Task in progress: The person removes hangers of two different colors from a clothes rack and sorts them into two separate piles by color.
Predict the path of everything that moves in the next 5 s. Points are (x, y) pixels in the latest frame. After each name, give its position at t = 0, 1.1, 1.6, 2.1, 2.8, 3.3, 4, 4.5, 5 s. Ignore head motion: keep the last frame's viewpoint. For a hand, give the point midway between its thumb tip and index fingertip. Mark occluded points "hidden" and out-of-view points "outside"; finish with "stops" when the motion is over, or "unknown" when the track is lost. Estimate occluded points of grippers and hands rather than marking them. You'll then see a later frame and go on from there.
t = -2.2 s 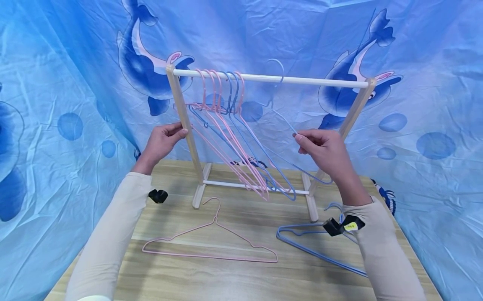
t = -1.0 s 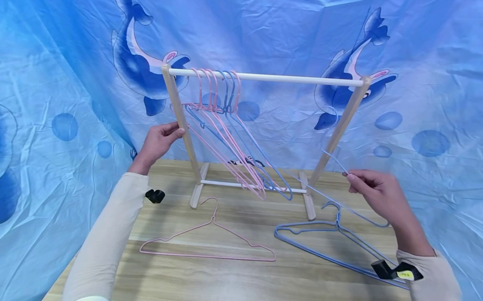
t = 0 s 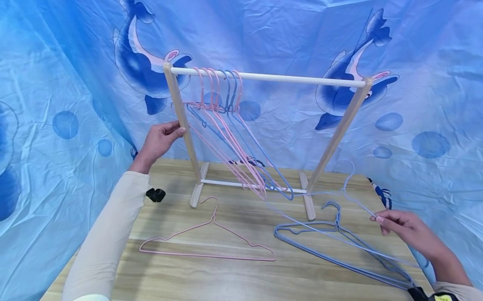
light blue wire hanger: (340, 213) (335, 235) (335, 239) stops
right hand: (375, 221) (372, 242) (368, 243) (364, 248) (363, 237) (352, 194) (300, 144) (262, 135) (250, 141)

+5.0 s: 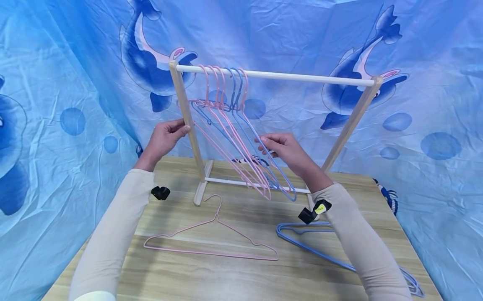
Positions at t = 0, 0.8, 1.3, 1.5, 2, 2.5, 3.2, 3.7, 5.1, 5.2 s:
pink wire hanger: (248, 135) (249, 133) (255, 131) (257, 129) (271, 132) (286, 135) (294, 141) (303, 159) (277, 212) (274, 213)
right hand: (254, 140) (259, 138) (265, 137) (269, 136) (286, 141) (303, 143) (315, 154) (325, 174) (302, 222) (300, 223)

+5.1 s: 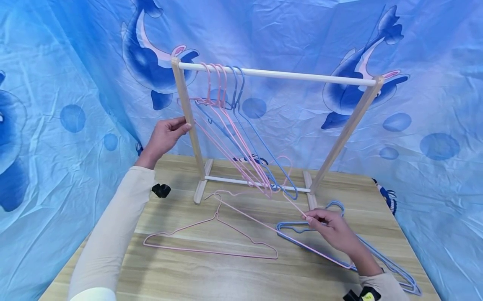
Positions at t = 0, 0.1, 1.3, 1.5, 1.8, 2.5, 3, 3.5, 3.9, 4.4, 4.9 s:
pink wire hanger: (278, 211) (275, 212) (224, 231) (220, 232) (219, 232) (218, 234) (216, 237) stops
right hand: (303, 221) (300, 222) (246, 228) (241, 230) (238, 231) (238, 230) (236, 236) (236, 236) (248, 226) (278, 217) (303, 196)

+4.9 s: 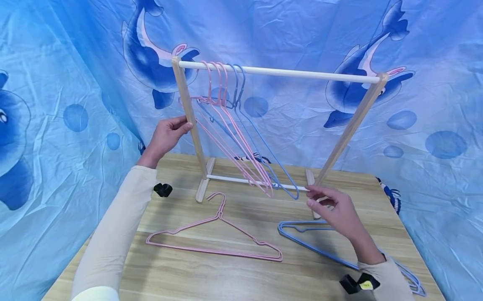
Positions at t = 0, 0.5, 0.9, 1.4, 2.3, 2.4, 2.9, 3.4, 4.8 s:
blue wire hanger with small hooks: (248, 137) (248, 137) (248, 137) (248, 136) (249, 136) (249, 135) (250, 133) (264, 139) (327, 178)
right hand: (304, 195) (297, 159) (274, 137) (258, 143) (257, 140) (257, 140) (264, 139) (285, 149) (366, 197)

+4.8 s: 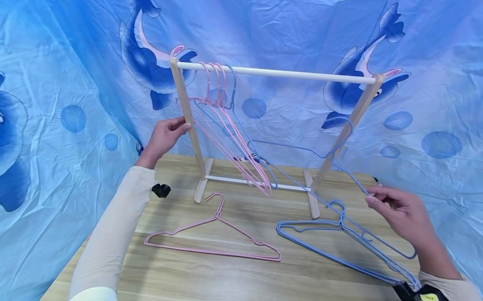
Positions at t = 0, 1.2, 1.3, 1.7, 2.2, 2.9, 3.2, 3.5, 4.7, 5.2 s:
blue wire hanger with small hooks: (326, 180) (347, 223) (347, 225) (346, 230) (345, 230) (339, 230) (337, 232) (335, 234) stops
right hand: (366, 198) (390, 237) (391, 238) (390, 240) (385, 238) (375, 238) (372, 241) (370, 244) (368, 216) (341, 175)

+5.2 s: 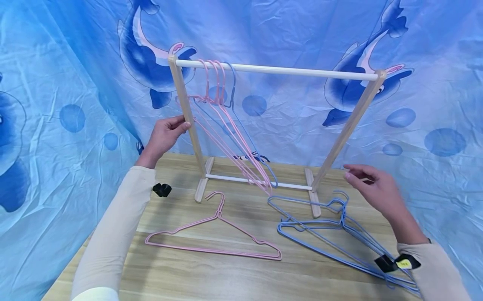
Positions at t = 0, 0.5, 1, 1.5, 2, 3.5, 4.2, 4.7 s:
blue wire hanger: (239, 131) (239, 131) (239, 131) (238, 131) (239, 131) (266, 126) (295, 143) (315, 159)
right hand: (343, 172) (298, 142) (259, 132) (244, 135) (245, 136) (283, 138) (318, 156) (343, 176)

